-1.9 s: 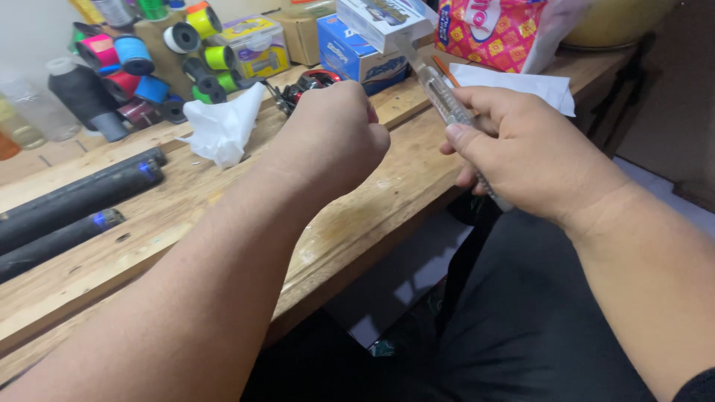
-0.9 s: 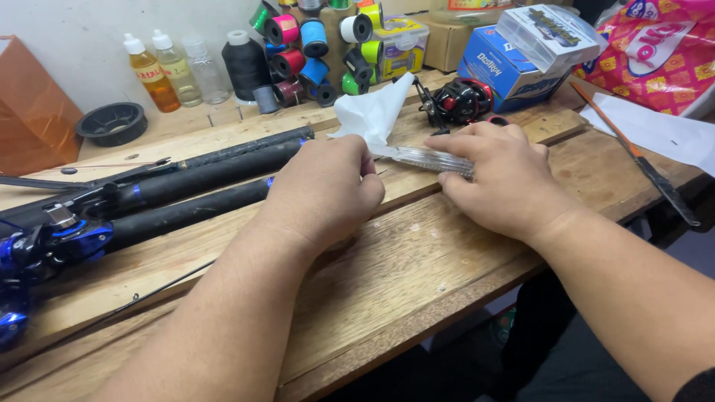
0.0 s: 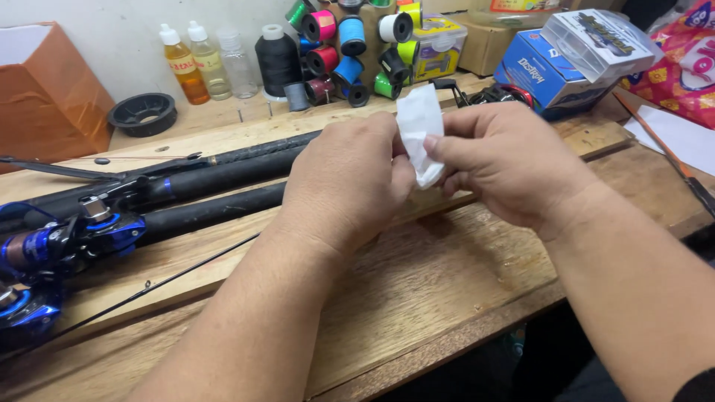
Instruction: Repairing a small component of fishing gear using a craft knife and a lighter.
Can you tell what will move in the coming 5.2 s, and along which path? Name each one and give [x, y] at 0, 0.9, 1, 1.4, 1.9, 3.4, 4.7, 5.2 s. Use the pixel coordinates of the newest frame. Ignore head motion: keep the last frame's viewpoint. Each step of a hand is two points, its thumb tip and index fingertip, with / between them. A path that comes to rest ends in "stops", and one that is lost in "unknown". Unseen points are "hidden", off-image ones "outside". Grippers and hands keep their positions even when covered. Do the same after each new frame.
crumpled white tissue: [420, 132] [523, 248] [550, 247] [625, 234] [669, 205] [518, 198] [504, 201] [507, 203]
thin fishing rod tip section: [195, 266] [228, 267] [243, 267] [272, 321] [332, 299] [268, 276] [201, 286] [253, 252]
left hand: [402, 159]/[392, 155] [407, 184]/[403, 185] [419, 187]/[412, 187] [515, 231]/[499, 219] [538, 232]/[522, 219] [503, 191]/[492, 192] [419, 189]/[407, 182] [369, 155]/[367, 154]
right hand: [430, 135]/[418, 140] [516, 277]/[517, 256] [542, 271]/[542, 255] [624, 254]/[627, 249] [671, 216]/[684, 213] [535, 185]/[509, 176] [517, 202]/[528, 184] [533, 193]/[548, 168]

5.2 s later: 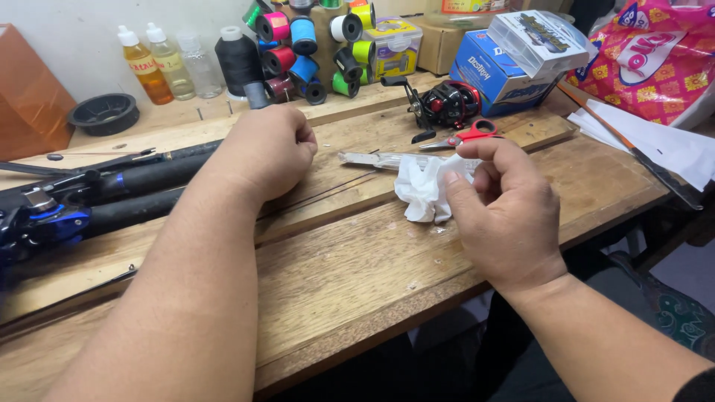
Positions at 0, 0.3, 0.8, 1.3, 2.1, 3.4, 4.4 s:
crumpled white tissue: [428, 188] [426, 186] [446, 188] [450, 192] [448, 186] [419, 182] [419, 182]
left hand: [307, 147]/[306, 147] [368, 121]/[363, 123] [435, 183]/[428, 167] [450, 196]/[437, 188] [429, 179]/[425, 170] [408, 166]/[410, 159] [572, 185]/[562, 185]
right hand: [447, 177]/[460, 154] [459, 154]/[462, 146] [461, 159]/[473, 154] [461, 173]/[470, 166] [446, 188]/[453, 169] [458, 169]/[465, 162] [657, 191]/[662, 196]

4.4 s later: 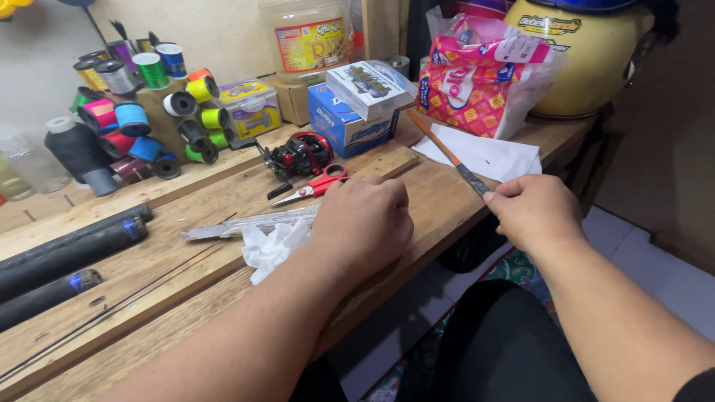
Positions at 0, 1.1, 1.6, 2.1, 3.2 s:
orange hacksaw blade with black taped handle: [457, 163] [446, 146] [443, 153] [431, 157] [449, 155]
left hand: [400, 214]/[396, 215] [343, 172]/[347, 173] [348, 183]/[349, 184] [350, 201]/[345, 204] [354, 203]/[345, 204]
right hand: [489, 197]/[496, 199] [377, 168]/[369, 163] [365, 158]/[372, 165] [382, 155]/[384, 171] [444, 158]/[430, 172]

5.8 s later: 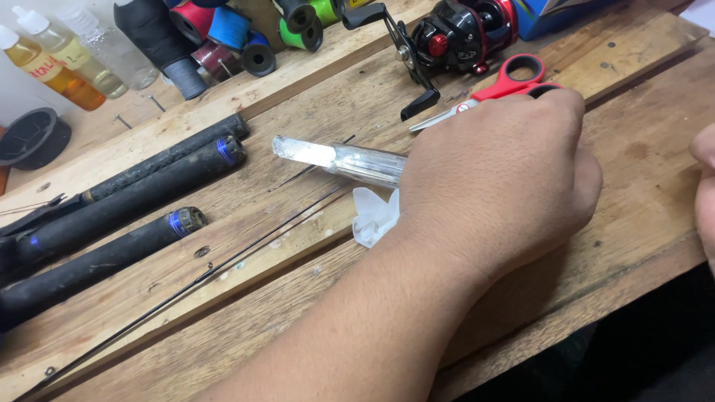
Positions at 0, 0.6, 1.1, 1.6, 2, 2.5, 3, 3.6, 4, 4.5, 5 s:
left hand: [574, 152]/[549, 154] [571, 151]/[549, 150] [590, 157]/[560, 158] [609, 155]/[582, 151] [632, 140]/[601, 138] [648, 85]/[617, 91] outside outside unknown

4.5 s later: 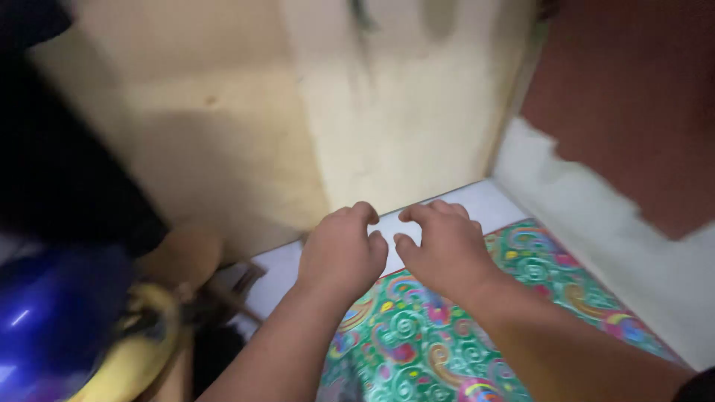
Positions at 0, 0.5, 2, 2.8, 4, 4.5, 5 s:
left hand: [371, 239]/[371, 222] [550, 167]/[561, 136] unknown
right hand: [400, 240]/[406, 219] [604, 195]/[625, 168] unknown

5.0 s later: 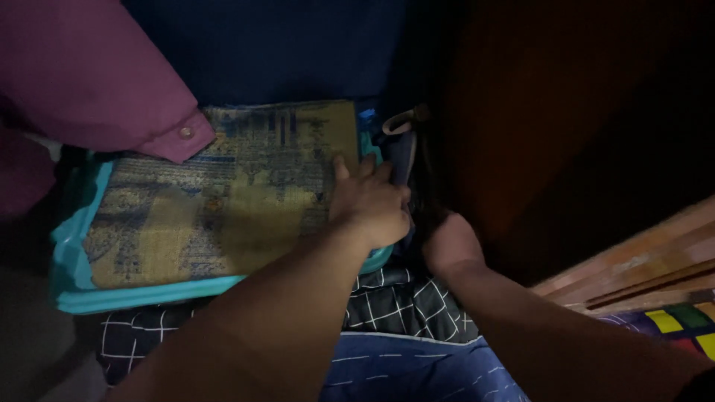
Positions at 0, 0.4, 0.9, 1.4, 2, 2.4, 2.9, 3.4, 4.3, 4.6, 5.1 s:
dark bag with brown straps: [411, 184] [415, 184] [414, 193] [414, 196] [417, 200] [416, 201] [413, 187] [415, 175] [408, 173] [404, 178] [408, 198]
left hand: [404, 216]/[402, 203] [402, 221]/[400, 208] [401, 215]/[394, 211] [400, 214]/[394, 210] [401, 215]/[391, 211] [402, 216]/[392, 212] [398, 219]/[403, 191] [402, 208]/[393, 191] [386, 173]/[384, 160] [377, 156]/[373, 138] [378, 156]/[371, 135]
right hand: [431, 236]/[435, 225] [429, 230]/[432, 229] [427, 254]/[435, 253] [415, 275]/[428, 262] [430, 264]/[433, 253] [426, 249]/[433, 244] [414, 237]/[414, 214] [416, 190]/[429, 172] [410, 178]/[412, 167] [411, 144]/[393, 137] [404, 130]/[388, 130]

